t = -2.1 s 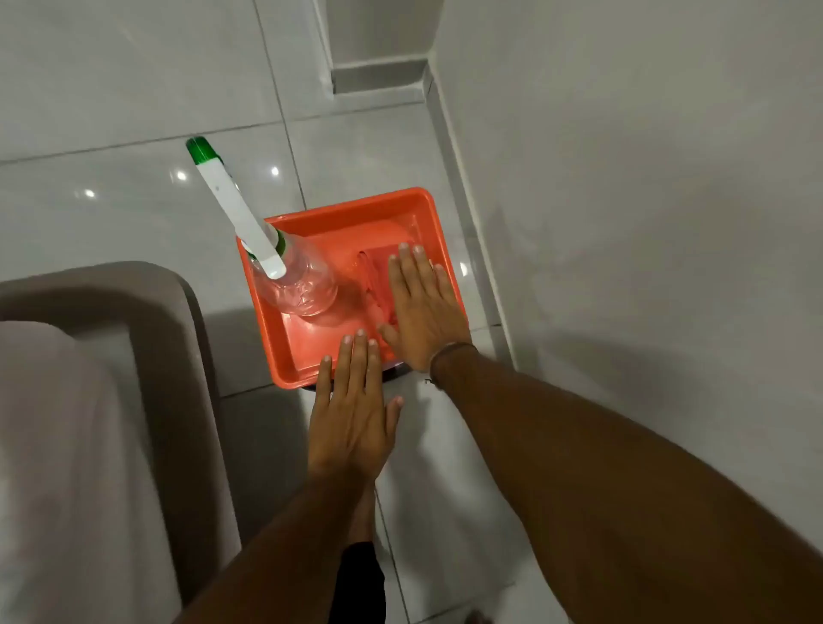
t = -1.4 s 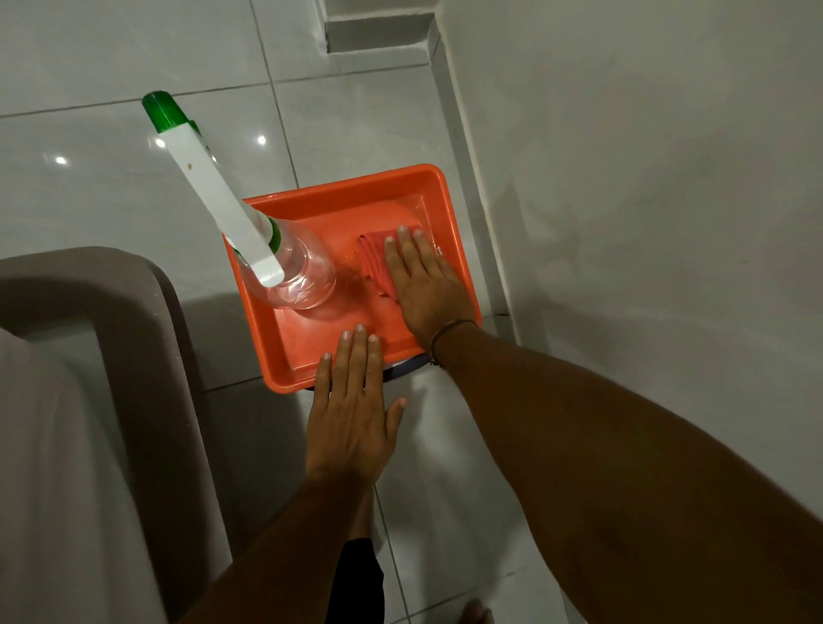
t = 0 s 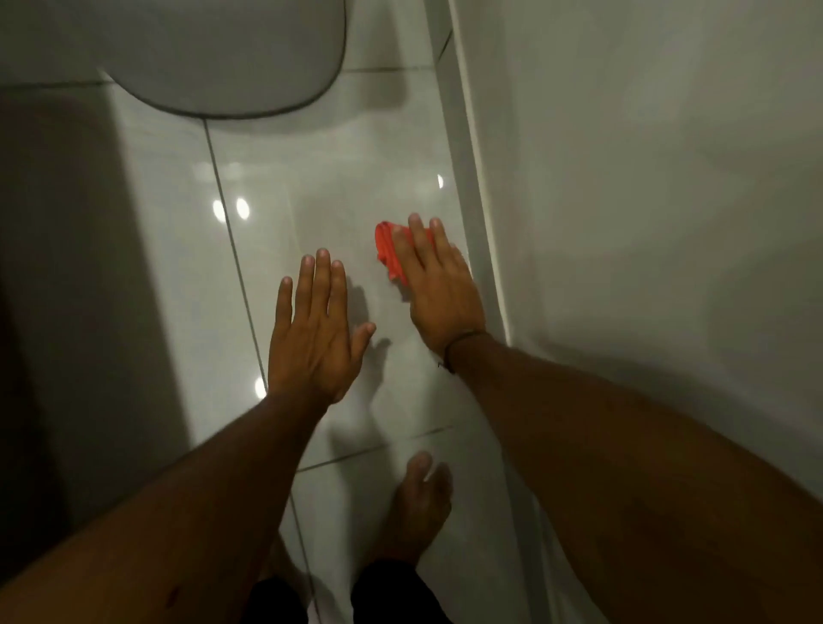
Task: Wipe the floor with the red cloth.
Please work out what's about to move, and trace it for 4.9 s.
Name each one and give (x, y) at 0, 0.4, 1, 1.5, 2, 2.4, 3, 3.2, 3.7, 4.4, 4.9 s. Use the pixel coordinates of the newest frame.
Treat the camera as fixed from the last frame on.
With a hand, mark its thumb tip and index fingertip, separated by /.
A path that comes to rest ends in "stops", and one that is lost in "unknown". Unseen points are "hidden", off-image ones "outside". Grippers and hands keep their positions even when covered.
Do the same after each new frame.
red cloth: (404, 250) (420, 245) (424, 245) (440, 253) (452, 325) (464, 387) (463, 376) (452, 312) (449, 296) (472, 433) (472, 430)
left hand: (371, 317)/(332, 262) (361, 317)/(328, 270) (359, 317)/(326, 270) (355, 322)/(327, 275) (350, 333)/(324, 286) stops
right hand: (423, 276)/(406, 221) (390, 270)/(411, 223) (397, 248)/(424, 216) (417, 257)/(444, 226) (436, 333)/(457, 301) (451, 393)/(467, 366) (442, 370)/(463, 343) (430, 308)/(451, 279) (429, 302)/(449, 271) (448, 447)/(474, 411) (450, 435)/(472, 404)

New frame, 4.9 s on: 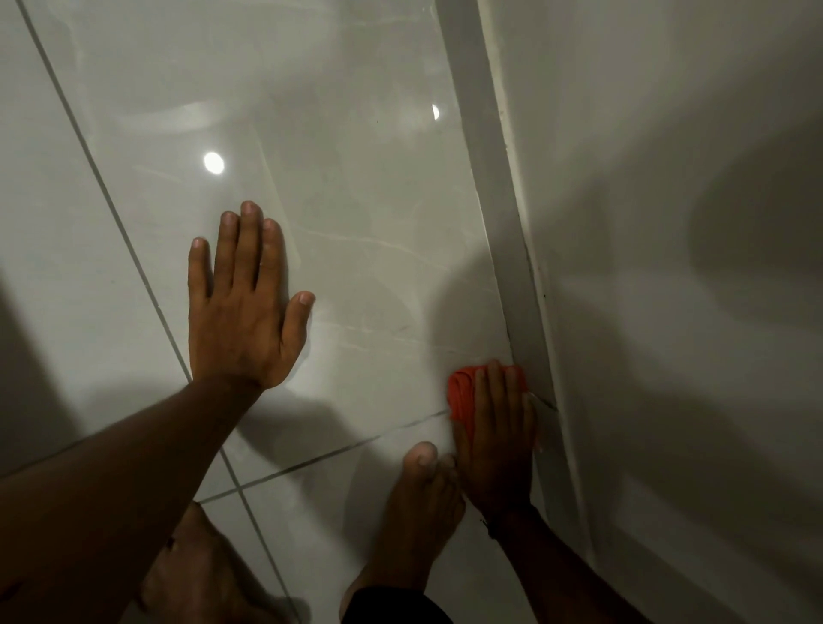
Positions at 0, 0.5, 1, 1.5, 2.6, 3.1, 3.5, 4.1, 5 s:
red cloth: (489, 405) (428, 158) (465, 310) (433, 183) (456, 272) (458, 275) (435, 177) (434, 175) (484, 342)
left hand: (299, 290)/(256, 220) (298, 291)/(255, 222) (299, 287)/(259, 220) (299, 291)/(259, 225) (299, 287)/(259, 220) (298, 288)/(258, 220) (298, 289)/(258, 221) (299, 289)/(259, 221) (284, 314)/(229, 237)
right hand: (459, 414)/(486, 370) (398, 171)/(428, 119) (434, 319)/(462, 273) (411, 208)/(436, 155) (427, 279)/(452, 235) (431, 290)/(457, 242) (416, 198)/(437, 149) (394, 170)/(431, 119) (476, 350)/(488, 319)

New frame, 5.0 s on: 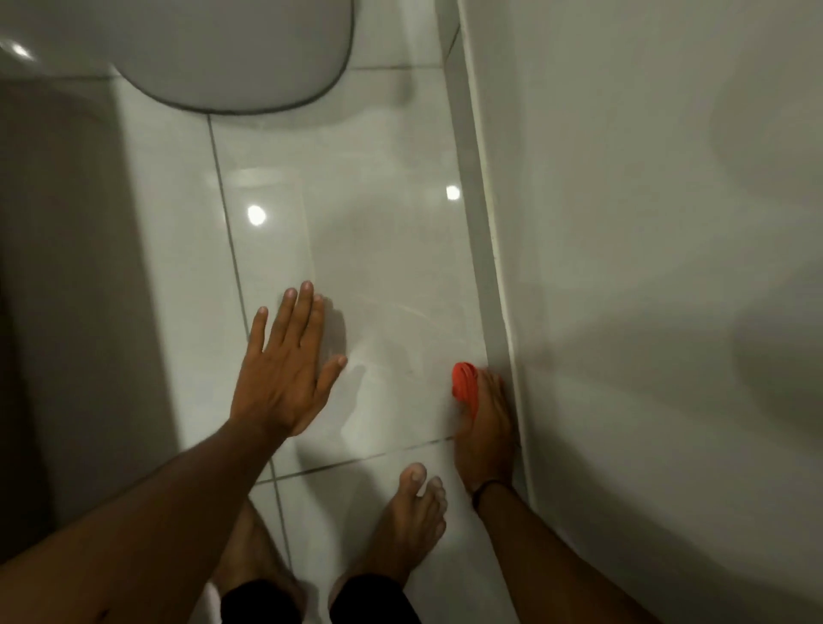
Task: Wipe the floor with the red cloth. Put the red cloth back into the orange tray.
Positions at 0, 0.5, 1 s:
red cloth: (471, 390) (408, 46) outside
left hand: (337, 351)/(309, 297) (253, 91)/outside outside
right hand: (463, 394)/(476, 373) (383, 54)/outside outside

